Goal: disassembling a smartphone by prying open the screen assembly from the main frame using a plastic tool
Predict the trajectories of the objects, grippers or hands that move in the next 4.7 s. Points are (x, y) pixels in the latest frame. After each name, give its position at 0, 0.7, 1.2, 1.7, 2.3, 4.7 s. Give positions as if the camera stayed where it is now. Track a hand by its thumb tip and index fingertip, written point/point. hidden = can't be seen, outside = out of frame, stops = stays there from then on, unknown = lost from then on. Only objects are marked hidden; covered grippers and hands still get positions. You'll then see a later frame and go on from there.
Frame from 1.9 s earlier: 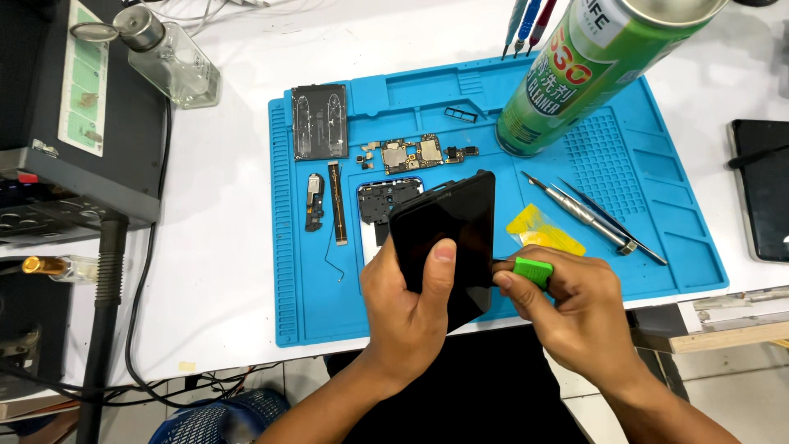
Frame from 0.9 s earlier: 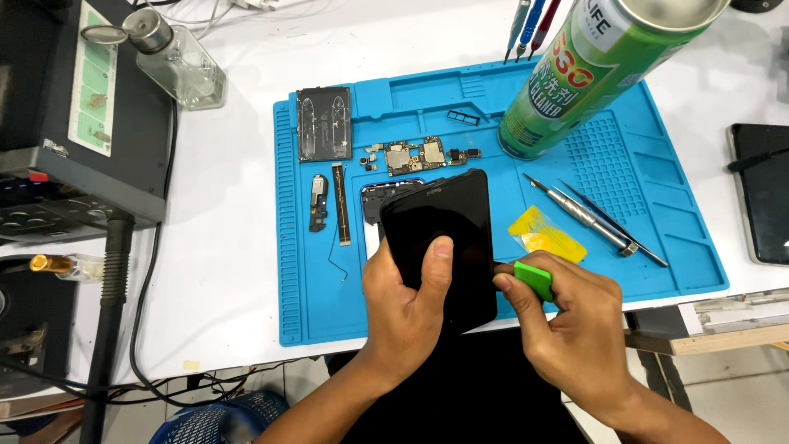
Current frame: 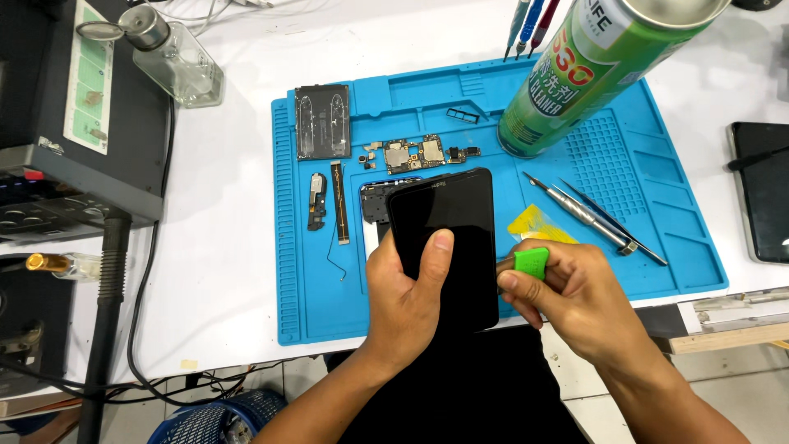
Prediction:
black smartphone screen assembly: (446, 250) (441, 252) (408, 230) (406, 245) (407, 248) (423, 250)
green-handled pry tool: (526, 261) (525, 268) (490, 231) (484, 245) (482, 247) (498, 249)
green cleaner spray can: (584, 68) (584, 68) (584, 68) (649, 109) (551, 354) (650, 70)
left hand: (441, 226)/(444, 254) (441, 244)/(442, 244) (390, 204)/(403, 207) (385, 203)/(404, 186) (388, 212)/(405, 206) (414, 222)/(419, 196)
right hand: (496, 272)/(503, 295) (499, 258)/(503, 267) (601, 183)/(604, 111) (667, 104)/(662, 79) (522, 389)/(502, 337) unknown

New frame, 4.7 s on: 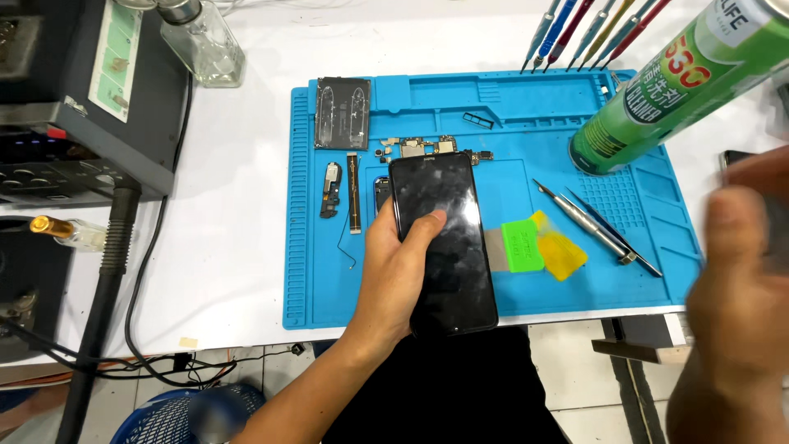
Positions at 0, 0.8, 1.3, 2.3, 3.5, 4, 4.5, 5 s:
black smartphone screen assembly: (444, 243) (451, 247) (452, 245) (464, 253) (472, 259) stops
green-handled pry tool: (518, 247) (525, 250) (523, 247) (533, 233) (547, 234) (555, 227) (552, 235) (558, 228)
left hand: (439, 214)/(443, 191) (456, 218)/(453, 190) (456, 217)/(453, 196) (473, 246)/(462, 218) (485, 260)/(474, 234) (483, 256)/(475, 239) (487, 264)/(477, 230) (485, 261)/(479, 239)

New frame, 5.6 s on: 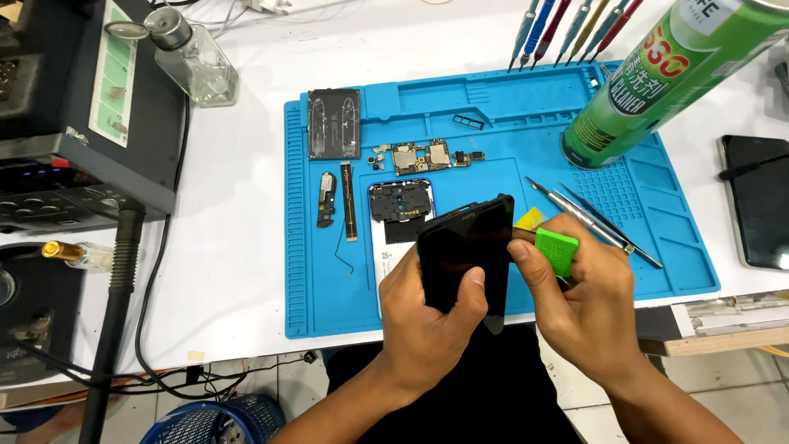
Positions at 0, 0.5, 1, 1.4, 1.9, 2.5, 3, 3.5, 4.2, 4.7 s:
black smartphone screen assembly: (469, 261) (440, 245) (440, 240) (438, 235) (433, 237) (433, 237) (439, 237) (432, 238) (450, 265) (449, 271)
green-handled pry tool: (551, 249) (524, 278) (522, 278) (522, 280) (522, 277) (522, 285) (524, 289) (521, 284) (544, 292) (547, 286)
left hand: (476, 270)/(466, 248) (453, 252)/(440, 239) (448, 237)/(439, 215) (445, 227)/(438, 209) (438, 226)/(432, 218) (439, 234)/(432, 222) (444, 230)/(439, 217) (433, 227)/(428, 223) (456, 267)/(444, 263) (452, 269)/(440, 247)
right hand: (516, 245)/(530, 265) (495, 274)/(506, 292) (492, 275)/(509, 296) (492, 279)/(511, 304) (494, 282)/(526, 304) (493, 285)/(509, 308) (493, 289)/(510, 315) (493, 290)/(527, 313) (511, 288)/(521, 306) (516, 295)/(522, 303)

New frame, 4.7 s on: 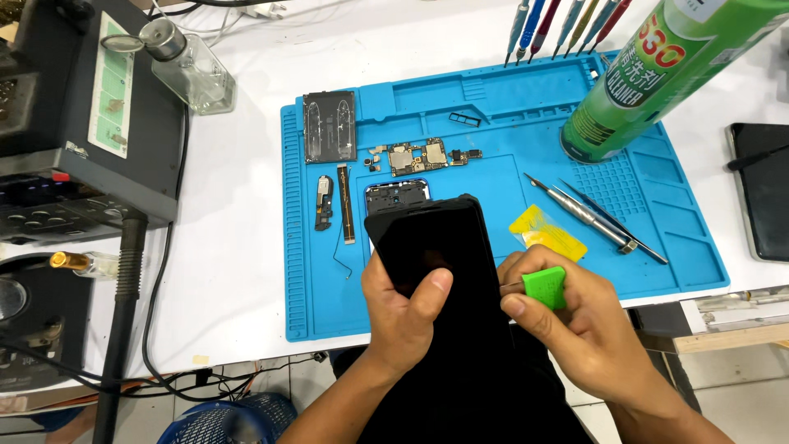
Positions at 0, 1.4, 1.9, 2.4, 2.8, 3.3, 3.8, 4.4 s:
black smartphone screen assembly: (441, 274) (466, 232) (461, 240) (436, 238) (433, 238) (434, 232) (434, 233) (445, 242)
green-handled pry tool: (540, 287) (557, 274) (548, 273) (517, 271) (508, 280) (507, 275) (510, 275) (523, 274)
left hand: (444, 271)/(433, 249) (454, 228)/(403, 156) (444, 236)/(417, 192) (465, 263)/(414, 194) (464, 271)/(412, 191) (464, 268)/(416, 187) (462, 264)/(417, 187) (467, 259)/(420, 190)
right hand: (509, 297)/(516, 305) (529, 271)/(539, 264) (523, 275)/(530, 270) (493, 279)/(505, 277) (489, 289)/(498, 281) (484, 282)/(504, 284) (487, 281)/(511, 287) (501, 281)/(519, 278)

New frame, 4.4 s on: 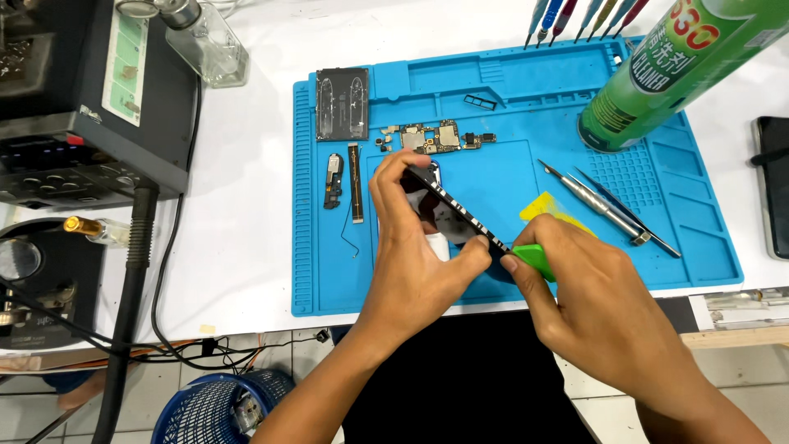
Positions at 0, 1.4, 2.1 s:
green-handled pry tool: (533, 259) (514, 271) (546, 279)
left hand: (477, 241)/(433, 169) (486, 265)/(428, 170) (466, 241)/(410, 184)
right hand: (510, 266)/(529, 263) (501, 282)/(516, 282) (522, 273)/(540, 264)

